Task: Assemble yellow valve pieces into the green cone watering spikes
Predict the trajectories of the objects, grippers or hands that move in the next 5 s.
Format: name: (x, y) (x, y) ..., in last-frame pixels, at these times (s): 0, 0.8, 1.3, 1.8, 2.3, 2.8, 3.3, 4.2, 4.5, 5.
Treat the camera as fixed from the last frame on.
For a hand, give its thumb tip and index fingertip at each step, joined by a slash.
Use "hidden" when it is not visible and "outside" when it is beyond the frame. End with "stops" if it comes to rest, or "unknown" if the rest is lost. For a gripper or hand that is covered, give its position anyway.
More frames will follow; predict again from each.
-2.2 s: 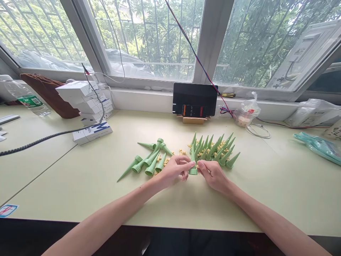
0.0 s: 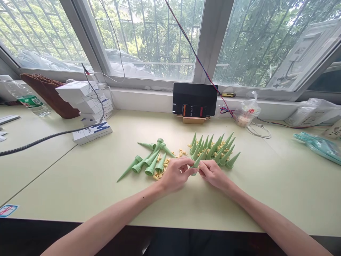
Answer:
green cone watering spike: (197, 163) (193, 161) (193, 161) (196, 164) (197, 165) (195, 162) (194, 159) stops
yellow valve body: (199, 168) (197, 168) (197, 168) (198, 167) (198, 167) (198, 167) (198, 163) (198, 157) (198, 157) (197, 160)
left hand: (200, 170)/(197, 169) (196, 164)/(191, 170) (197, 165)/(191, 171) (197, 169)/(196, 169) (197, 170)/(197, 169) (198, 166)/(192, 171) (197, 163)/(194, 169) (198, 167)/(195, 156) (197, 167)/(194, 156) (199, 168)/(194, 170)
right hand: (198, 162)/(205, 176) (199, 165)/(204, 175) (198, 164)/(204, 174) (199, 162)/(205, 174) (199, 162)/(205, 175) (199, 163)/(204, 175) (196, 165)/(206, 174) (199, 158)/(203, 167) (198, 159)/(203, 167) (199, 160)/(205, 169)

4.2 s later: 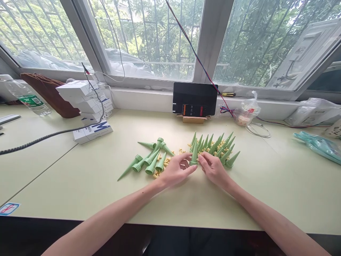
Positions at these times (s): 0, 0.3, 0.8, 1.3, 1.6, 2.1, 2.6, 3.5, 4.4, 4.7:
yellow valve body: (198, 156) (198, 156) (197, 159) (197, 161) (197, 159) (197, 159) (198, 159) (198, 161) (196, 165) (198, 167)
left hand: (198, 166)/(195, 156) (197, 166)/(194, 155) (199, 167)/(194, 169) (199, 166)/(198, 169) (198, 164)/(199, 167) (198, 164)/(195, 166) (198, 167)/(194, 168) (197, 167)/(199, 167) stops
right hand: (199, 157)/(203, 166) (198, 158)/(203, 166) (199, 159)/(205, 168) (201, 161)/(199, 167) (201, 160)/(199, 165) (201, 159)/(201, 165) (200, 160)/(206, 169) (199, 158)/(204, 169) (195, 164)/(205, 173) (194, 167)/(204, 174)

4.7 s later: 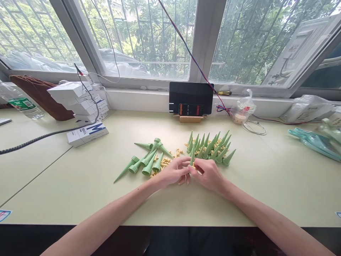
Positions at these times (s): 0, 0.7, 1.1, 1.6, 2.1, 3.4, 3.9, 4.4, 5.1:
left hand: (196, 168)/(198, 166) (195, 167)/(194, 167) (196, 167)/(193, 167) (196, 167)/(194, 163) (195, 164)/(194, 160) (191, 159)/(192, 155) (191, 159)/(191, 155) (192, 159)/(191, 162) (192, 159)/(192, 162)

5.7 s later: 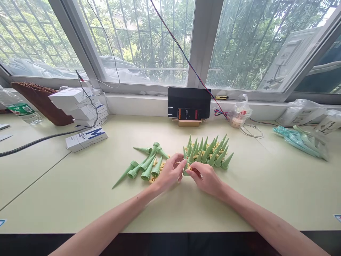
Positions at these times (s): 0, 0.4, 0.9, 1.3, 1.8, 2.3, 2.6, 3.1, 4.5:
green cone watering spike: (185, 163) (179, 162) (180, 177) stops
yellow valve body: (189, 168) (185, 164) (184, 174) stops
left hand: (187, 160)/(187, 162) (182, 158)/(179, 150) (181, 165)/(182, 165) (181, 159)/(182, 161) (183, 161)/(183, 169) (183, 160)/(184, 168) (184, 161)/(185, 167) (187, 164)/(191, 169) (186, 165)/(190, 165)
right hand: (189, 171)/(194, 176) (194, 162)/(200, 171) (193, 163)/(199, 171) (191, 164)/(198, 173) (191, 166)/(198, 175) (191, 166)/(199, 174) (191, 166)/(198, 175) (190, 166)/(188, 170) (191, 164)/(190, 169)

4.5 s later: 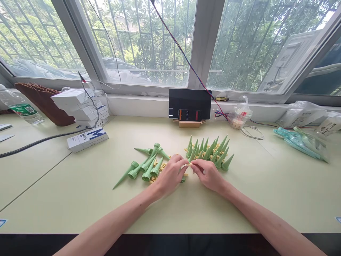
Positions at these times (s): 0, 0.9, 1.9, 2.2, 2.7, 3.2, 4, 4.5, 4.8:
green cone watering spike: (182, 179) (182, 179) (182, 179) (182, 176) (181, 171) (181, 171) (182, 156) stops
yellow valve body: (185, 176) (185, 176) (185, 176) hidden hidden hidden (188, 160) stops
left hand: (187, 166)/(191, 166) (185, 162)/(188, 165) (187, 165)/(189, 170) (189, 169)/(190, 172) (189, 171)/(184, 173) (190, 174)/(185, 174) (187, 165)/(189, 156) stops
right hand: (192, 165)/(191, 170) (194, 164)/(201, 173) (191, 167)/(189, 162) (192, 166)/(191, 168) (195, 163)/(194, 166) (195, 162)/(194, 166) (198, 160)/(197, 161) (197, 161)/(196, 162) (196, 163)/(195, 162)

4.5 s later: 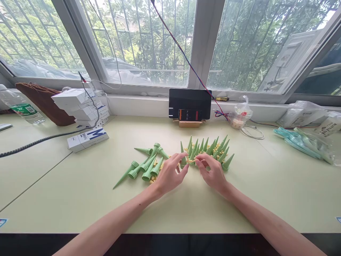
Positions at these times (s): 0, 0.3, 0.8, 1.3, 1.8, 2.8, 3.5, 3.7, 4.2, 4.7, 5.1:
left hand: (187, 165)/(189, 157) (187, 165)/(190, 158) (188, 166)/(191, 159) (188, 166)/(187, 148) (189, 166)/(186, 151) (189, 168)/(187, 153) stops
right hand: (197, 161)/(196, 162) (196, 162)/(195, 162) (195, 164)/(192, 163) (194, 165)/(192, 164) (194, 163)/(192, 163) (194, 163)/(193, 164) (195, 162)/(195, 169) (195, 162)/(196, 170) (193, 164)/(197, 172) (194, 163)/(201, 174) (193, 165)/(192, 165)

